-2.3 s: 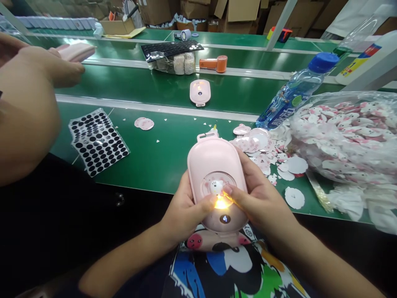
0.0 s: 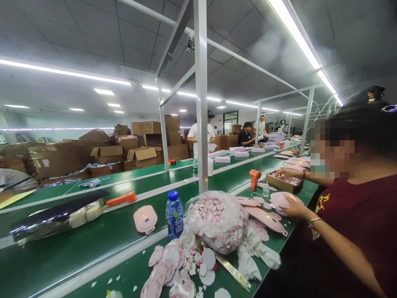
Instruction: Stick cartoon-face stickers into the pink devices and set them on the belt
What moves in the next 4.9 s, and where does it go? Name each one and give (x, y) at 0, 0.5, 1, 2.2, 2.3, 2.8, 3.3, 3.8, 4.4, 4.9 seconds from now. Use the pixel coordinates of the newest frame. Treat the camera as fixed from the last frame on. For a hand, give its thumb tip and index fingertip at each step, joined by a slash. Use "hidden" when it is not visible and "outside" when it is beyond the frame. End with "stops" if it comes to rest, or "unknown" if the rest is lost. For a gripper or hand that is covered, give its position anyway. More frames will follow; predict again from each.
small glue bottle with yellow nozzle: (114, 295) (114, 295) (114, 295) (114, 295) (114, 295) (114, 295) (114, 295) (114, 295) outside outside
round pink patterned disc: hidden hidden hidden (180, 252) (179, 253) outside (195, 268) hidden hidden hidden

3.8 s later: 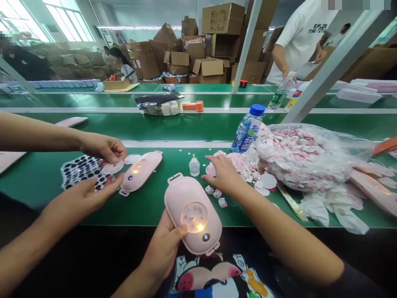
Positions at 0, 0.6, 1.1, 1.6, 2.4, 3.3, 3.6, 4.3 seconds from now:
small glue bottle with yellow nozzle: (194, 166) (229, 220) (234, 230) (236, 229) (239, 238) stops
left hand: (189, 218)/(182, 195) (186, 226)/(185, 203) (190, 229)/(188, 204) (192, 230)/(189, 204) (190, 238)/(183, 207) (191, 241)/(186, 208) (192, 240)/(186, 206) (192, 238)/(183, 202)
right hand: (204, 178)/(204, 160) (229, 227)/(224, 206) (237, 236)/(230, 219) (243, 229)/(234, 215) (255, 243)/(236, 222) (255, 243)/(238, 224) (254, 241)/(236, 224) (254, 242)/(235, 225)

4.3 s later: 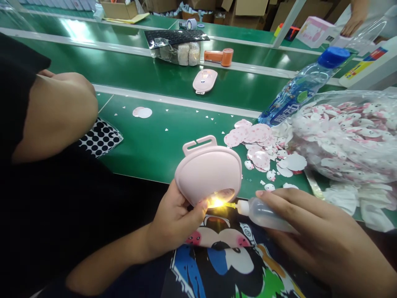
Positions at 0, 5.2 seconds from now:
small glue bottle with yellow nozzle: (265, 214) (212, 129)
right hand: (277, 218)/(258, 199) (324, 138)/(327, 133)

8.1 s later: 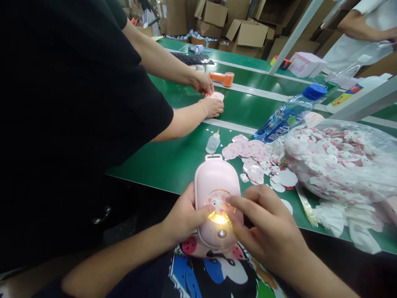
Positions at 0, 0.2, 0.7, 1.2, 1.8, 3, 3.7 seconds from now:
left hand: (217, 204)/(213, 183) (218, 205)/(212, 183) (220, 205)/(214, 183) (220, 204)/(211, 183) (221, 206)/(211, 182) (224, 213)/(208, 185) (207, 199)/(210, 176)
right hand: (237, 208)/(229, 201) (239, 213)/(232, 204) (230, 210)/(221, 205) (228, 207)/(238, 173) (230, 209)/(240, 174) (225, 212)/(237, 176) (224, 210)/(235, 174)

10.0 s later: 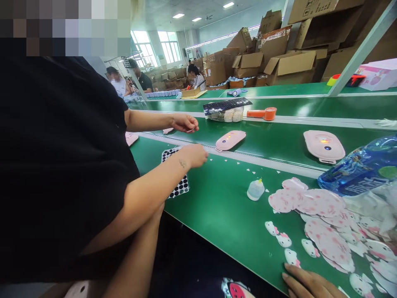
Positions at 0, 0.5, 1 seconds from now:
left hand: (211, 148)/(211, 144) (197, 203)/(201, 203) (256, 196)/(253, 174)

